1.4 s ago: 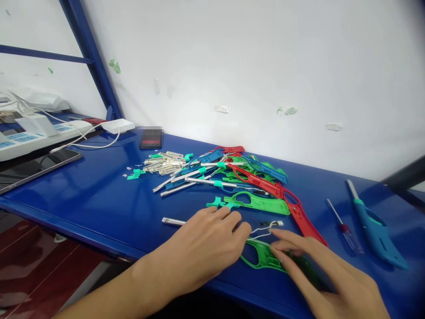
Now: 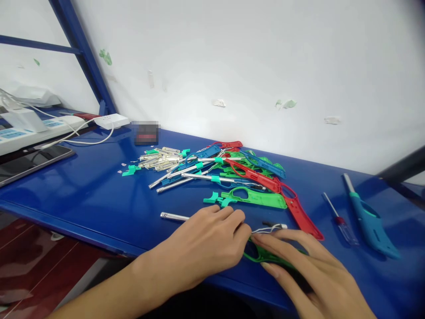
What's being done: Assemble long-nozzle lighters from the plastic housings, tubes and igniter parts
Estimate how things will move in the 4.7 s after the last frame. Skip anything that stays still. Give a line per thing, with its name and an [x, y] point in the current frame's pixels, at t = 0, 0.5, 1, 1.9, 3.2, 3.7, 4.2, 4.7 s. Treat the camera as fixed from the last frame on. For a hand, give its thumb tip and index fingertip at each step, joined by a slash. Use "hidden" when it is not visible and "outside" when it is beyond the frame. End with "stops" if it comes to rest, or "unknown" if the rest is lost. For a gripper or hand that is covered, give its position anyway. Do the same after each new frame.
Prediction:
green lighter housing half: [269, 253] [270, 251] [270, 251] [268, 250] [261, 248] stops
left hand: [218, 236]/[237, 239] [235, 235]/[240, 241] [228, 236]/[235, 242] [245, 256]/[244, 246] [244, 245]/[241, 244] [243, 243]/[242, 244] [230, 239]/[242, 244] [231, 240]/[241, 246]
right hand: [268, 258]/[256, 233] [265, 266]/[251, 242] [267, 264]/[254, 246] [272, 264]/[254, 247] [278, 261]/[259, 250] [280, 260]/[260, 250] [283, 261]/[260, 253] [274, 262]/[259, 255]

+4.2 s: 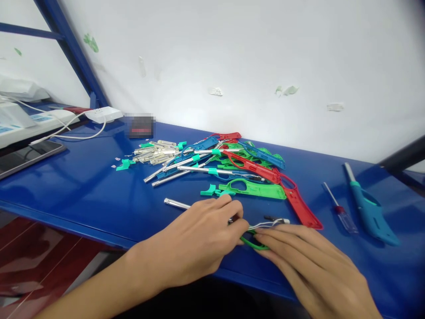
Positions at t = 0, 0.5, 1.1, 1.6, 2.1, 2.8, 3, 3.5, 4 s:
left hand: [228, 231]/[240, 236] [229, 232]/[238, 238] [232, 236]/[238, 241] [216, 224]/[223, 216] [211, 219]/[216, 227] [219, 227]/[217, 234] [219, 223]/[219, 234] [214, 221]/[217, 231] [207, 222]/[213, 237]
right hand: [281, 252]/[258, 244] [272, 253]/[256, 246] [269, 258]/[257, 248] stops

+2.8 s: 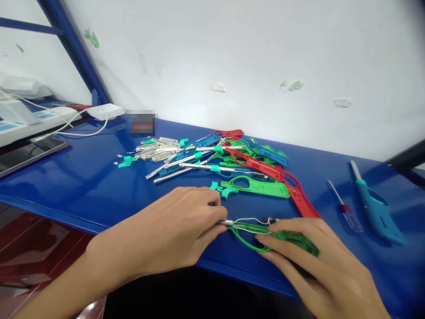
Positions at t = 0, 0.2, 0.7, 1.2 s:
left hand: [221, 224]/[220, 231] [221, 220]/[221, 231] [216, 218]/[219, 228] [209, 219]/[215, 234]

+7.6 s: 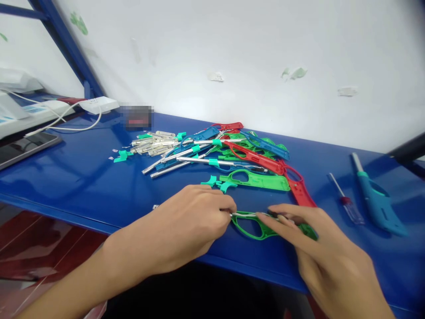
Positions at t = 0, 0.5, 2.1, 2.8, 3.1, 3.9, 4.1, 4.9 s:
right hand: [290, 233]/[258, 220] [293, 233]/[260, 218] [284, 239]/[259, 221] [284, 240]/[256, 222] [287, 242]/[257, 224] [281, 241]/[257, 222] [283, 240]/[256, 222] [286, 239]/[261, 218]

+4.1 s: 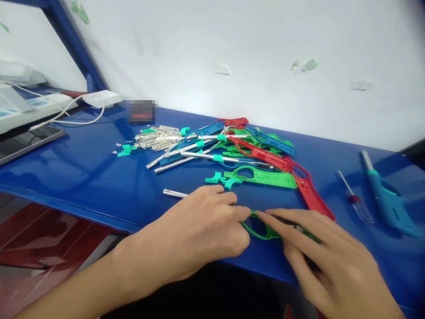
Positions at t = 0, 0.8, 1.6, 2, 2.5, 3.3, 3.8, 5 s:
right hand: [288, 237]/[261, 218] [292, 236]/[267, 214] [293, 230]/[286, 223] [294, 230]/[288, 223] [299, 226]/[292, 221] [293, 229]/[290, 222] [288, 230]/[283, 226] [310, 246]/[284, 227]

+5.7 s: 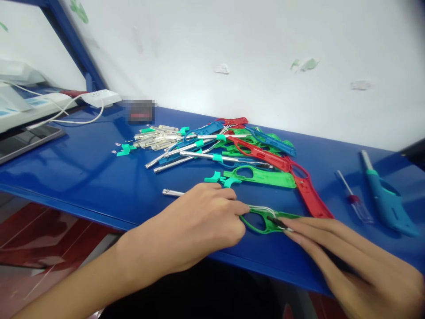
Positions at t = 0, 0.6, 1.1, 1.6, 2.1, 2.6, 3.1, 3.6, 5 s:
left hand: [227, 226]/[227, 231] [227, 226]/[229, 230] [226, 227]/[229, 231] [228, 227]/[230, 231] [226, 227]/[224, 234] [227, 225]/[225, 234] [227, 225]/[230, 229] [229, 217]/[234, 224] [225, 224]/[232, 226]
right hand: [307, 246]/[286, 232] [302, 232]/[290, 221] [301, 230]/[290, 221] [311, 239]/[286, 225] [316, 245]/[282, 227] [314, 245]/[282, 227] [314, 246]/[282, 228] [307, 244]/[275, 225] [303, 231]/[276, 222]

